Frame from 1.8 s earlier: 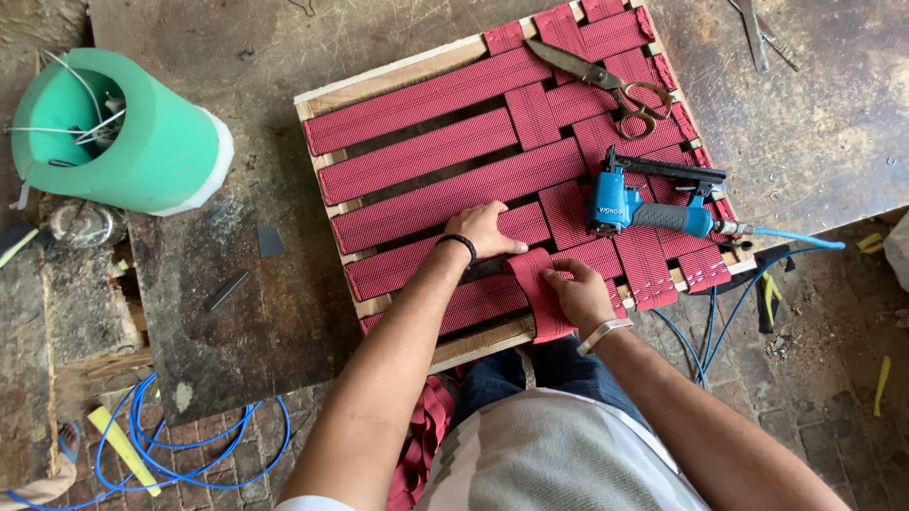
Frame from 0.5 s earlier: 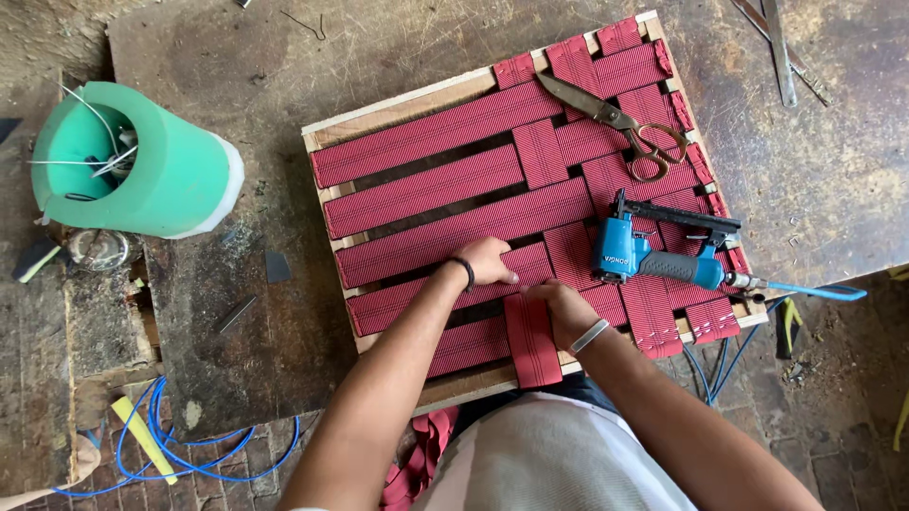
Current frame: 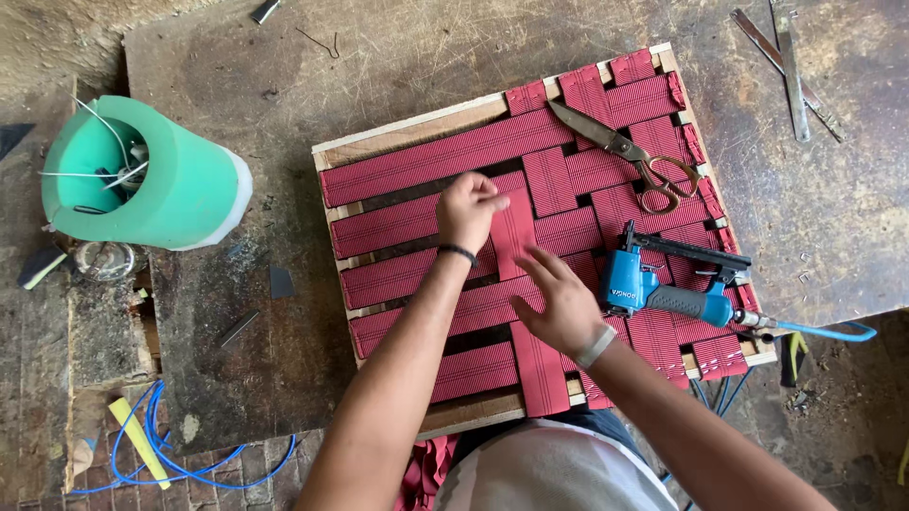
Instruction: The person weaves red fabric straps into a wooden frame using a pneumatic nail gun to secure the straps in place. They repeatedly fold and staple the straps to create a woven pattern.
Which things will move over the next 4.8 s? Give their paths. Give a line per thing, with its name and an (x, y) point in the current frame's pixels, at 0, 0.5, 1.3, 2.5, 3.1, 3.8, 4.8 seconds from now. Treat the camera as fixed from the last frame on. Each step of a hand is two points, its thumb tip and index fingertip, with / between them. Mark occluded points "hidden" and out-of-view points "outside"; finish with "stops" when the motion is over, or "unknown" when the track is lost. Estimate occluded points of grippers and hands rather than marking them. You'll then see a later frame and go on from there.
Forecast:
blue pneumatic staple gun: (668, 284) (668, 284) (668, 284) (668, 284) (668, 284) (519, 96) (485, 105)
red webbing strap: (520, 270) (524, 311) (514, 229) (513, 238) (515, 249) (507, 245) (510, 239)
left hand: (506, 198)/(492, 192) (484, 185)/(473, 191) (471, 108)/(468, 106) (467, 109)/(467, 109) (474, 111)/(477, 108) (475, 111)/(477, 107) (447, 118)/(438, 82)
right hand: (512, 299)/(517, 255) (481, 263)/(498, 220) (508, 219)/(507, 207) (494, 116)/(500, 97) (669, 339)/(701, 277) (508, 114)/(519, 121) (483, 122)/(495, 132)

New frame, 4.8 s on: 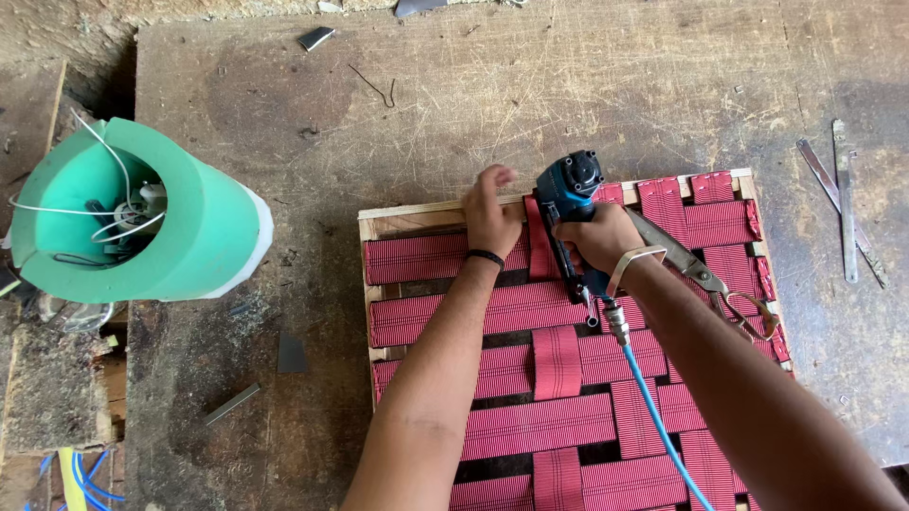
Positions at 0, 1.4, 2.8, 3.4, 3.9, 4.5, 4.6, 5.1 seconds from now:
blue pneumatic staple gun: (574, 224) (737, 385) (753, 449) (753, 449) (753, 449) (753, 449) (753, 449) (709, 478)
red webbing strap: (555, 362) (555, 362) (578, 402) (568, 344) (586, 367) (559, 323) (549, 312) (554, 317)
left hand: (502, 204)/(506, 170) (517, 267)/(522, 247) (577, 383)/(588, 397) (575, 398)/(586, 416) (592, 498)/outside (574, 471)/(573, 477) (568, 472)/(567, 480) (578, 484)/(574, 492)
right hand: (557, 231)/(567, 243) (698, 401)/(711, 356) outside (609, 493)/(630, 427) (616, 502)/(630, 417) (613, 480)/(644, 412) (650, 448)/(684, 400) (685, 484)/(691, 463)

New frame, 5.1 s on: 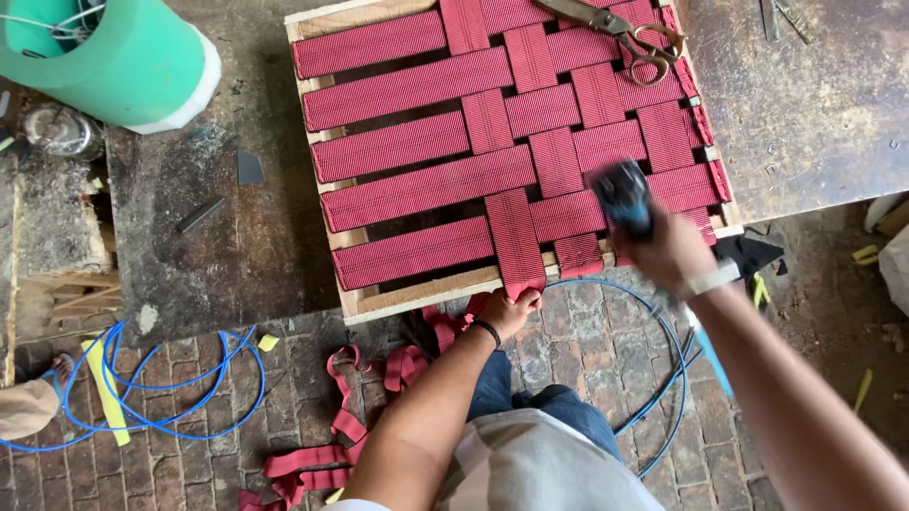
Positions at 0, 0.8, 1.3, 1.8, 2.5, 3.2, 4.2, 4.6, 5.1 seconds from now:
blue pneumatic staple gun: (632, 213) (566, 323) (540, 316) (575, 309) (638, 225) (664, 192) stops
large brass-handled scissors: (614, 26) (614, 26) (614, 26) (614, 26) (614, 26) (602, 36) (597, 279) stops
red webbing strap: (487, 124) (493, 121) (497, 117) (496, 121) (480, 121) (460, 132) (468, 115) stops
left hand: (537, 296)/(535, 305) (538, 293)/(543, 296) (544, 302)/(541, 298) (548, 294)/(546, 303) (534, 289)/(542, 303) (513, 308)/(501, 307) (519, 305)/(504, 305) stops
right hand: (619, 238)/(630, 228) (560, 345)/(578, 347) (536, 341)/(556, 342) (566, 329)/(582, 331) (635, 263)/(645, 221) (609, 89)/(618, 51) (614, 289)/(622, 283) (611, 296)/(618, 289) (610, 291)/(614, 285)

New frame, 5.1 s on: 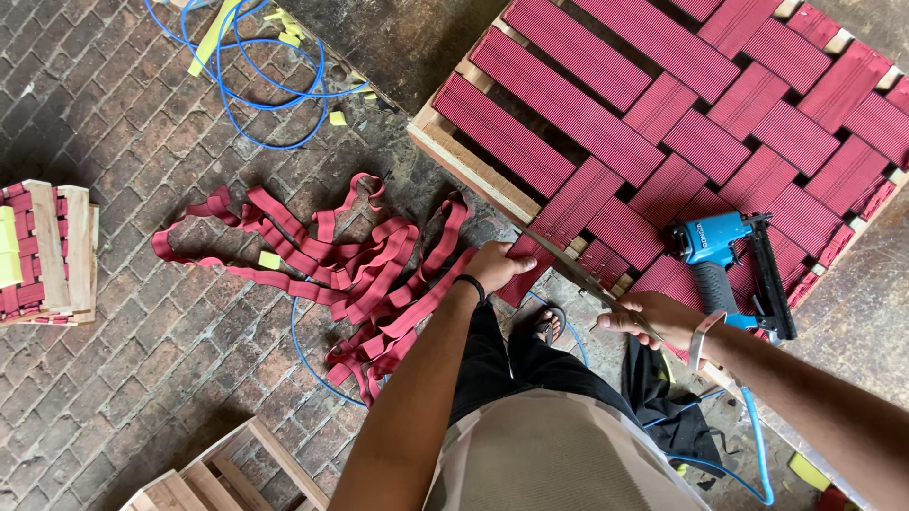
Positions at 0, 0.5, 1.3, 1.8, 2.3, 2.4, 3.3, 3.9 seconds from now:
large brass-handled scissors: (599, 292) (601, 294) (607, 230) (788, 131) (822, 124) stops
red webbing strap: (659, 109) (661, 107) (679, 111) stops
long red webbing strap: (348, 273) (348, 273) (480, 281) (500, 156) (625, 129) (623, 135) (501, 219) (563, 260)
left hand: (537, 262)/(526, 256) (537, 261)/(527, 254) (492, 264)/(477, 261) (509, 93)/(517, 87) (639, 79)/(649, 68) (620, 110)/(633, 100) (387, 212)/(378, 197) (451, 225)/(474, 196)
right hand: (603, 322)/(609, 329) (601, 321)/(607, 325) (612, 263)/(611, 274) (744, 154)/(752, 164) (586, 137)/(580, 136) (598, 133)/(594, 131) unknown

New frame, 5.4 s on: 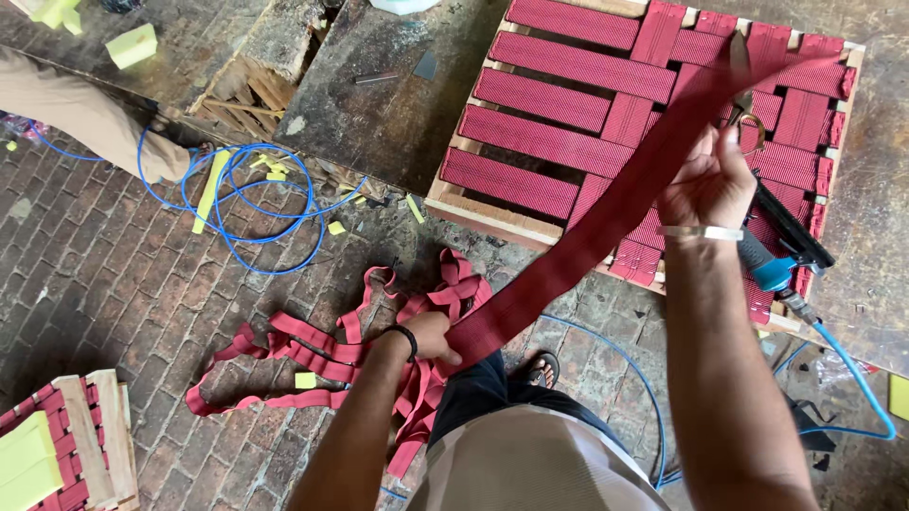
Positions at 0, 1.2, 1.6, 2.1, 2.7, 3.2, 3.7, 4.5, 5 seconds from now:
long red webbing strap: (604, 227) (517, 253) (519, 255) (519, 262) (531, 195) (516, 286) (514, 279) (532, 172) (533, 170)
left hand: (460, 363)/(445, 339) (518, 175)/(518, 169) (548, 207)/(533, 204) (539, 219)/(539, 215) (569, 104)/(569, 98) (545, 143)/(535, 154) (547, 141)/(539, 154) (549, 139)/(537, 138) (581, 44)/(577, 37)
right hand: (727, 130)/(705, 125) (528, 238)/(520, 242) (534, 234)/(529, 241) (527, 241)/(534, 251) (505, 157)/(542, 133) (503, 145)/(542, 151) (509, 149)/(542, 150) (532, 137)/(542, 126) (532, 78)/(566, 48)

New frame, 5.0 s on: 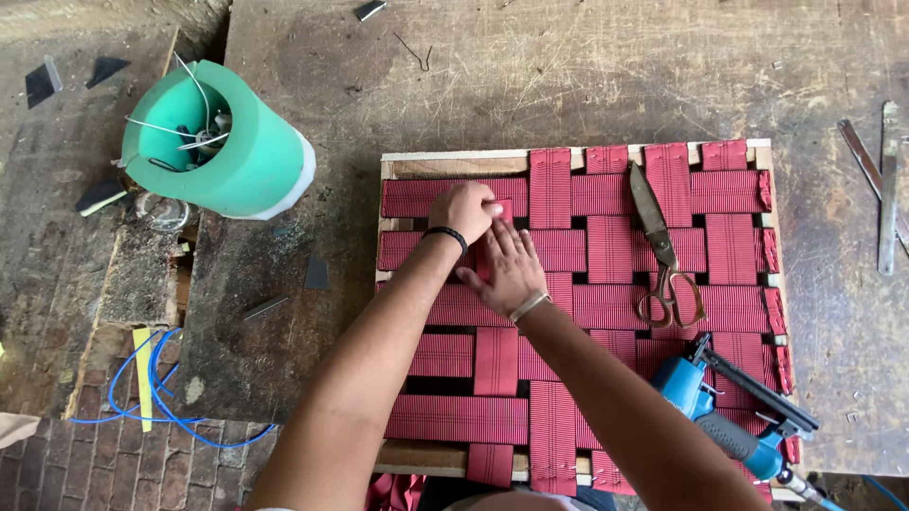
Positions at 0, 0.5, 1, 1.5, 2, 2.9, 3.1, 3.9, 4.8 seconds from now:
blue pneumatic staple gun: (727, 414) (727, 414) (727, 414) (727, 414) (727, 414) (727, 414) (727, 414) (736, 407) (517, 160)
long red webbing strap: (496, 355) (504, 360) (512, 364) (501, 346) (508, 346) (509, 356) (507, 358) stops
left hand: (499, 202)/(491, 191) (473, 189)/(471, 196) (485, 200)/(481, 203) (490, 127)/(485, 129) (498, 157)/(495, 151) (492, 161)/(494, 149) (493, 162)/(497, 151) (496, 157)/(498, 146) (499, 154)/(499, 151)
right hand: (463, 276)/(486, 224) (459, 264)/(491, 217) (467, 263)/(497, 215) (500, 243)/(507, 224) (517, 155)/(514, 143) (508, 160)/(510, 146) (511, 159)/(512, 153) (743, 453)/(771, 409) (517, 181)/(525, 187)

